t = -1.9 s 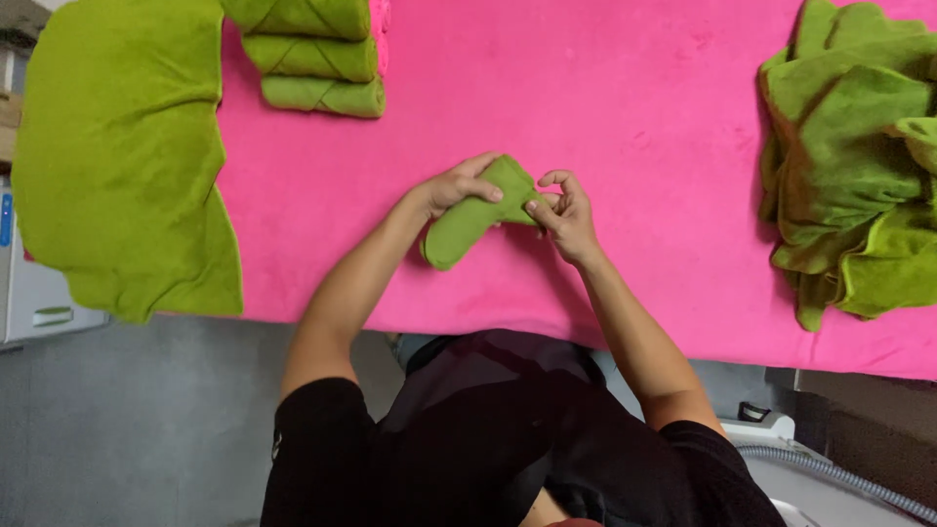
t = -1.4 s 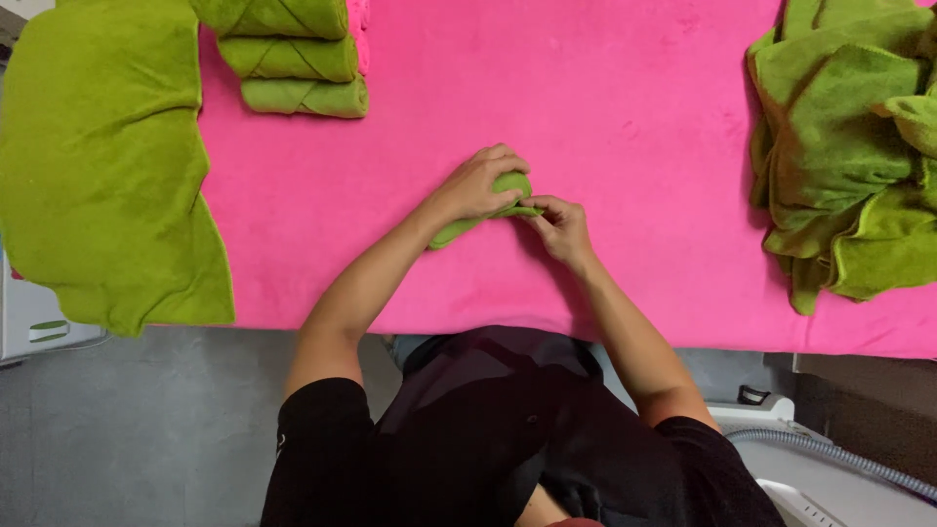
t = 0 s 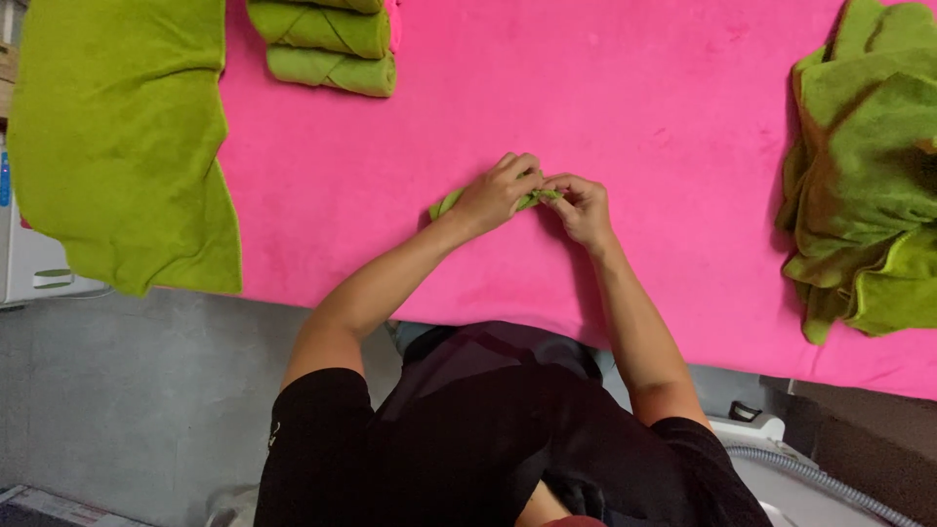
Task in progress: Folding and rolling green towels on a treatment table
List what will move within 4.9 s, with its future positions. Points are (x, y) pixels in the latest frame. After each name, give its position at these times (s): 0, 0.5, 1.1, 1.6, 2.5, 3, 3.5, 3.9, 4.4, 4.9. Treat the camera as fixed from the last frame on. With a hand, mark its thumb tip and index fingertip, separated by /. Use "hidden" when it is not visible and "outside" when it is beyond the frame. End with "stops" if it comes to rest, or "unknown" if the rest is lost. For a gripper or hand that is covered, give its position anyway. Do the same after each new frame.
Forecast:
rolled green towel: (486, 199) (487, 195) (483, 201) (486, 203) (523, 196) (528, 210) (522, 167) (522, 209) (523, 164) (523, 218)
left hand: (525, 186)/(536, 192) (529, 182)/(533, 183) (513, 216)/(520, 157) (514, 209)/(522, 160) (500, 229)/(491, 172) (513, 240)/(528, 185) (527, 187)/(515, 112) (503, 250)/(521, 190) (520, 188)/(520, 115) (504, 241)/(518, 189)
right hand: (538, 194)/(541, 190) (532, 190)/(535, 176) (526, 202)/(529, 201) (523, 194)/(527, 211) (548, 225)/(548, 171) (535, 229)/(535, 185) (517, 140)/(542, 113) (509, 242)/(539, 190) (515, 140)/(542, 122) (541, 248)/(540, 191)

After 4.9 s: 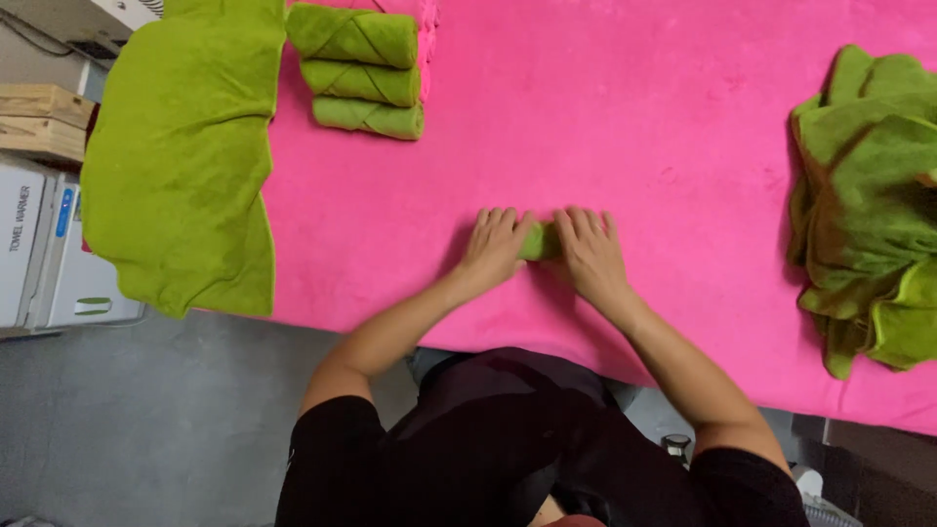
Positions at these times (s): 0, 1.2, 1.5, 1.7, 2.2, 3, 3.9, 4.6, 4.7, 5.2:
rolled green towel: (539, 242) (540, 229) (549, 224) (558, 224) (546, 211) (551, 211) (535, 204) (548, 216) stops
left hand: (521, 263)/(534, 215) (539, 241)/(531, 203) (514, 215)/(518, 199) (506, 206)/(509, 194) (530, 198)/(529, 189) (514, 238)/(516, 185) (513, 244)/(541, 181) (504, 245)/(525, 192) (513, 248)/(531, 187) (503, 208)/(497, 181)
right hand: (556, 270)/(555, 216) (551, 221)/(563, 205) (606, 206)/(588, 197) (622, 210)/(601, 197) (584, 190)/(579, 188) (577, 234)/(603, 184) (536, 237)/(548, 180) (571, 239)/(581, 190) (569, 235)/(580, 189) (639, 205)/(613, 182)

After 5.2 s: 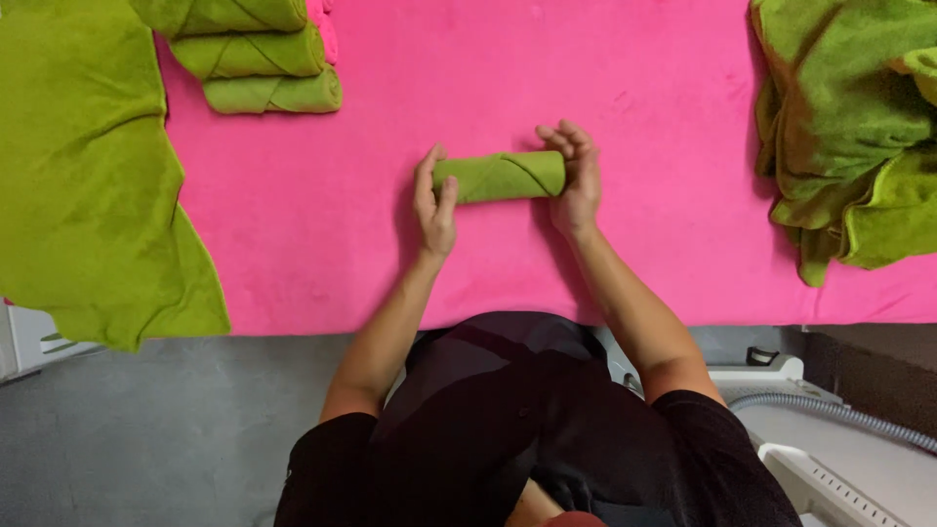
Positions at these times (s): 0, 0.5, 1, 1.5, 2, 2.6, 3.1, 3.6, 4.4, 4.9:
rolled green towel: (499, 177) (501, 195) (497, 202) (503, 204) (516, 199) (505, 202) (457, 194) (274, 141) (268, 134) (268, 134)
left hand: (450, 178)/(438, 148) (465, 196)/(459, 167) (486, 222)/(475, 193) (500, 238)/(504, 178) (518, 230)/(508, 168) (466, 234)/(483, 182) (448, 212)/(459, 173) (271, 157)/(270, 114) (323, 161)/(222, 154) (336, 159)/(242, 151)
right hand: (596, 148)/(565, 124) (560, 180)/(551, 151) (548, 171)/(543, 177) (511, 189)/(521, 177) (530, 231)/(527, 168) (542, 214)/(536, 177) (533, 219)/(572, 153) (536, 192)/(562, 154) (531, 189)/(555, 155) (565, 185)/(576, 163)

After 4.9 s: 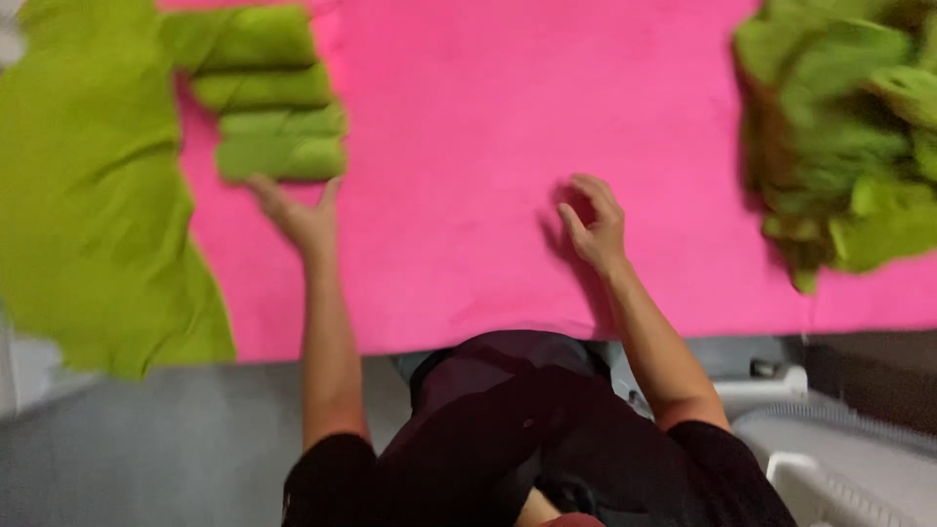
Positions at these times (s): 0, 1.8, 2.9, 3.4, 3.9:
loose green towel: hidden hidden (531, 305) (548, 117) outside
left hand: (342, 182)/(252, 176) (491, 241)/(486, 230) (414, 266)/(452, 275) unknown
right hand: (564, 201)/(573, 180) outside/(857, 14) (721, 311)/(749, 343) unknown

